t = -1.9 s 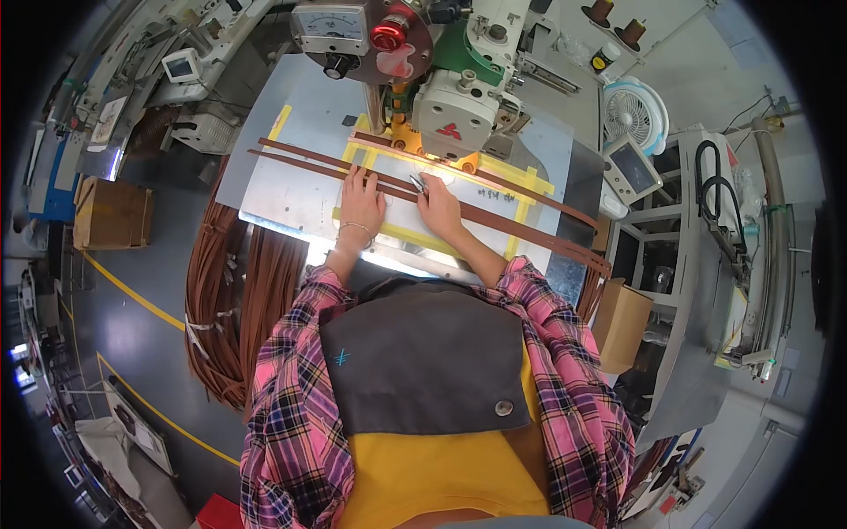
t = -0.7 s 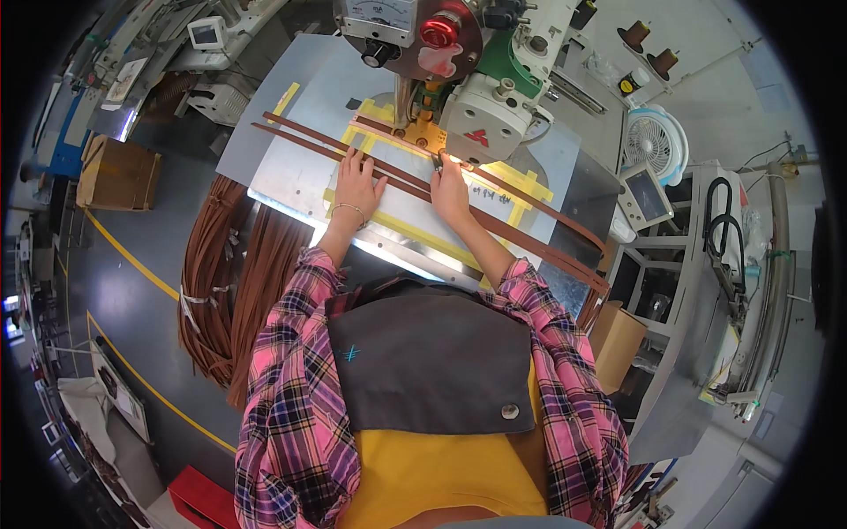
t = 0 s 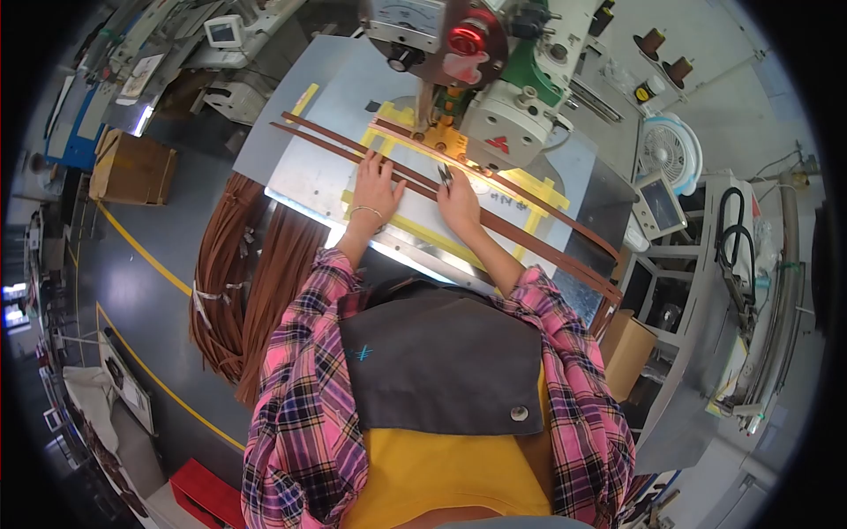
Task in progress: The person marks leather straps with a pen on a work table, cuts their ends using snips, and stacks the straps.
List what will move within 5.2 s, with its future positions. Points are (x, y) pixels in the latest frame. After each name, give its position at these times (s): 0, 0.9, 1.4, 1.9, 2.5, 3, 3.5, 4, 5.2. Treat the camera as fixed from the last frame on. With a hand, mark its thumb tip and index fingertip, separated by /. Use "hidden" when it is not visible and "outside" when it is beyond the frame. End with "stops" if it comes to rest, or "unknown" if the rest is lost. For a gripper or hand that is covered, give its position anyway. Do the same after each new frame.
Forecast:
metal thread snips: (445, 176) (562, 244) (568, 245) (570, 248) (572, 248) (572, 247) (523, 208) (538, 225) (551, 253)
brown leather strap: (516, 189) (516, 189) (516, 189) (516, 189) (516, 189) (516, 189) (516, 189) (516, 189) (514, 265)
brown leather strap: (417, 177) (525, 221) (520, 220) (490, 204) (446, 185) (475, 199) (487, 210) (504, 228) (506, 233)
brown leather strap: (414, 186) (518, 227) (517, 225) (490, 211) (445, 193) (477, 208) (492, 220) (513, 238) (481, 223)
left hand: (403, 181)/(390, 162) (418, 179)/(405, 158) (410, 177)/(401, 161) (406, 176)/(403, 159) (401, 175)/(402, 161) (403, 175)/(404, 160) (431, 194)/(435, 183) (456, 217)/(461, 207) (498, 229)/(496, 235)
right hand: (443, 184)/(451, 170) (559, 250)/(570, 244) (570, 255)/(573, 246) (572, 255)/(575, 247) (566, 252)/(575, 246) (567, 253)/(577, 247) (522, 221)/(530, 211) (534, 235)/(544, 225) (539, 269)/(535, 265)

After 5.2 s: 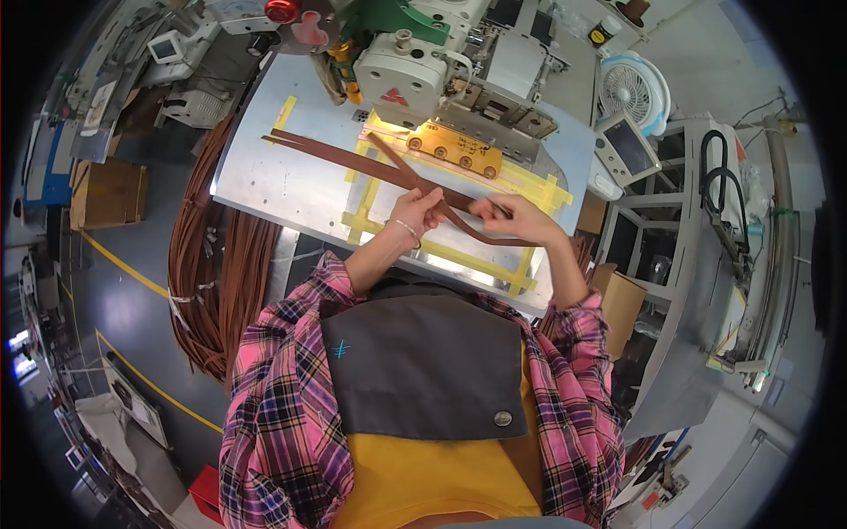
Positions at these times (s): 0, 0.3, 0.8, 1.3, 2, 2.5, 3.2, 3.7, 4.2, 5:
metal thread snips: (495, 209) (447, 190) (419, 173) (503, 192) (532, 184) (512, 187) (516, 211) (518, 227) (530, 227) (561, 285)
brown leather strap: (463, 226) (433, 212) (349, 226) (352, 246) (419, 272) (419, 272) (419, 272) (419, 272) (419, 272) (515, 270)
brown leather strap: (447, 193) (411, 179) (400, 173) (462, 177) (480, 178) (473, 180) (508, 189) (488, 157) stops
brown leather strap: (397, 179) (397, 179) (397, 179) (397, 179) (397, 179) (397, 179) (397, 179) (431, 207) (405, 185) (441, 173)
left hand: (438, 190)/(437, 197) (390, 202)/(395, 202) (248, 189)/(261, 203) (350, 181)/(361, 166) (387, 165)/(388, 140) (378, 167)/(383, 142) (386, 167)/(398, 145) (360, 190)/(376, 171) (313, 171)/(321, 153) (508, 279)/(508, 263)
right hand: (483, 228)/(479, 224) (435, 200)/(428, 194) (412, 179)/(420, 168) (498, 195)/(503, 190) (521, 188)/(525, 184) (508, 187)/(502, 176) (527, 224)/(532, 199) (519, 234)/(521, 214) (521, 229)/(535, 224) (547, 270)/(537, 260)

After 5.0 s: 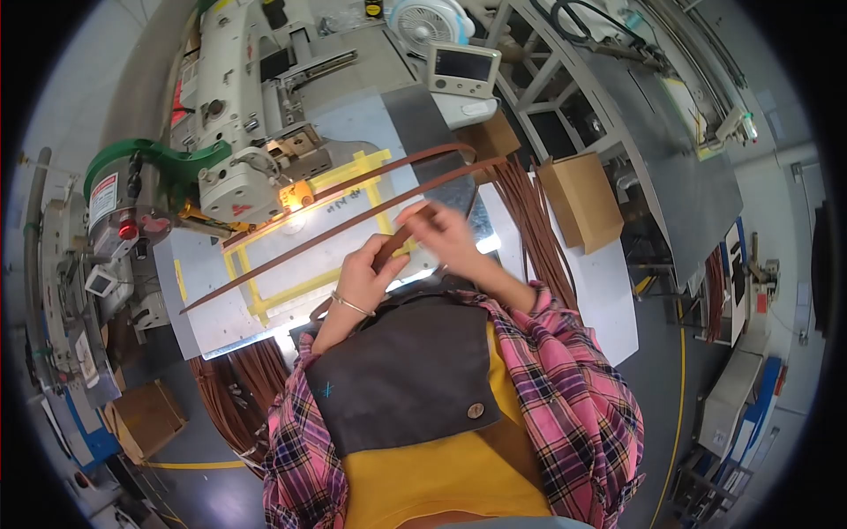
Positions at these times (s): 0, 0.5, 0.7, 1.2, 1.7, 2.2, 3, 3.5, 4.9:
metal thread snips: (434, 222) (639, 202) (658, 214) (674, 221) (672, 219) (664, 211) hidden hidden hidden
brown leather strap: (393, 243) (543, 222) (564, 224) (585, 228) (584, 229) (577, 206) (569, 234) (566, 248) hidden
left hand: (397, 254)/(388, 243) (494, 248)/(487, 248) (520, 247)/(515, 242) (547, 236)/(541, 242) (560, 234)/(558, 243) (570, 216)/(569, 222) (558, 156)/(555, 163) (526, 220)/(521, 209) (305, 266)/(280, 252)
right hand: (408, 223)/(399, 222) (626, 191)/(614, 185) (647, 199)/(637, 193) (668, 204)/(658, 210) (666, 199)/(659, 209) (666, 197)/(650, 191) (603, 332)/(602, 336) (587, 332)/(587, 332) (451, 215)/(435, 198)

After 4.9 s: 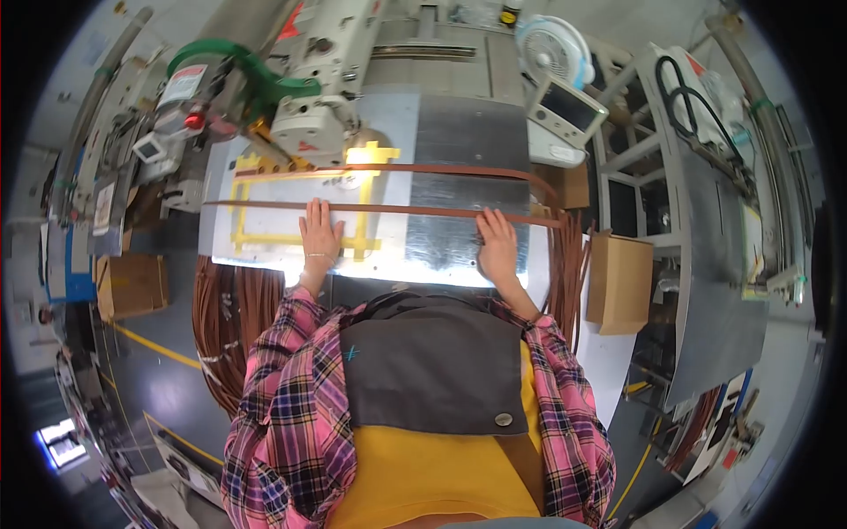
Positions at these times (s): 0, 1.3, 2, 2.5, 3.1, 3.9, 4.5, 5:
metal thread snips: hidden (449, 224) (447, 213) (437, 200) stops
brown leather strap: (390, 168) (444, 180) (447, 182) (435, 170) (431, 171) (427, 172) (418, 172) (412, 171)
brown leather strap: (390, 209) (372, 220) (370, 209) stops
left hand: (339, 223)/(324, 201) (330, 170)/(333, 172) (339, 194)/(345, 173) (343, 190)/(348, 168) stops
right hand: (488, 239)/(481, 217) (448, 227)/(450, 206) (446, 219)/(452, 189) (438, 207)/(441, 179) stops

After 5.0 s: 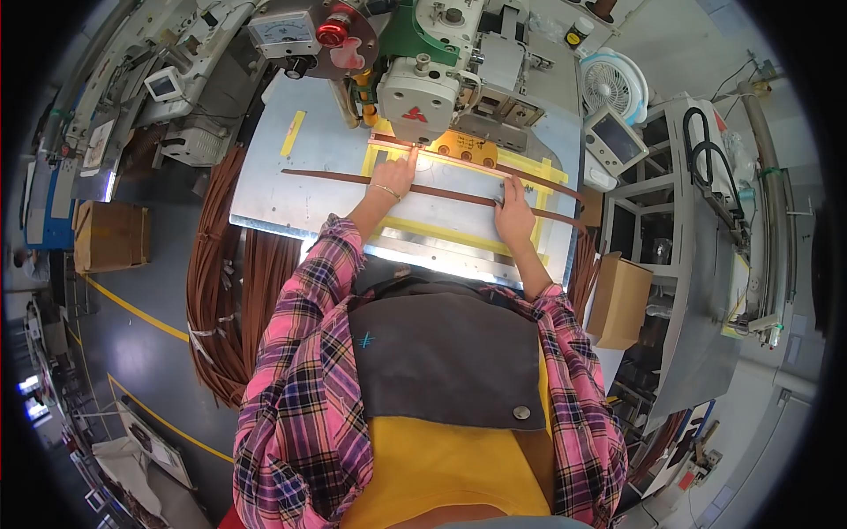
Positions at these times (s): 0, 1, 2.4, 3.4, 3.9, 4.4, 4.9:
metal thread snips: (500, 200) (502, 201) (544, 221) stops
brown leather strap: (500, 168) (481, 164) stops
brown leather strap: (443, 193) (443, 193) (416, 189) stops
left hand: (404, 170)/(414, 147) (399, 186)/(403, 160) (353, 187)/(328, 167) (358, 195)/(339, 168) stops
right hand: (498, 206)/(509, 179) (501, 207)/(510, 181) (542, 225)/(549, 216) stops

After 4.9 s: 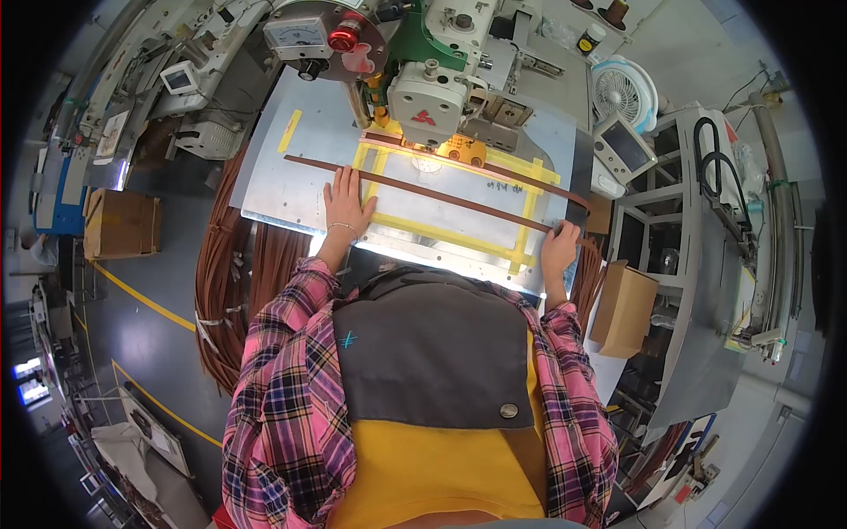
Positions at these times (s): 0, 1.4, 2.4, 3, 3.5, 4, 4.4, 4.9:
metal thread snips: (556, 229) (405, 175) (399, 171) (399, 167) (401, 168) (401, 169) (402, 170) (404, 153)
brown leather strap: (429, 193) (398, 177) stops
right hand: (552, 231)/(561, 223) (406, 185)/(410, 167) (400, 181)/(408, 167) (398, 180)/(409, 166) (400, 179)/(409, 166) (399, 181)/(409, 167) (400, 181)/(410, 166) (400, 162)/(410, 148)

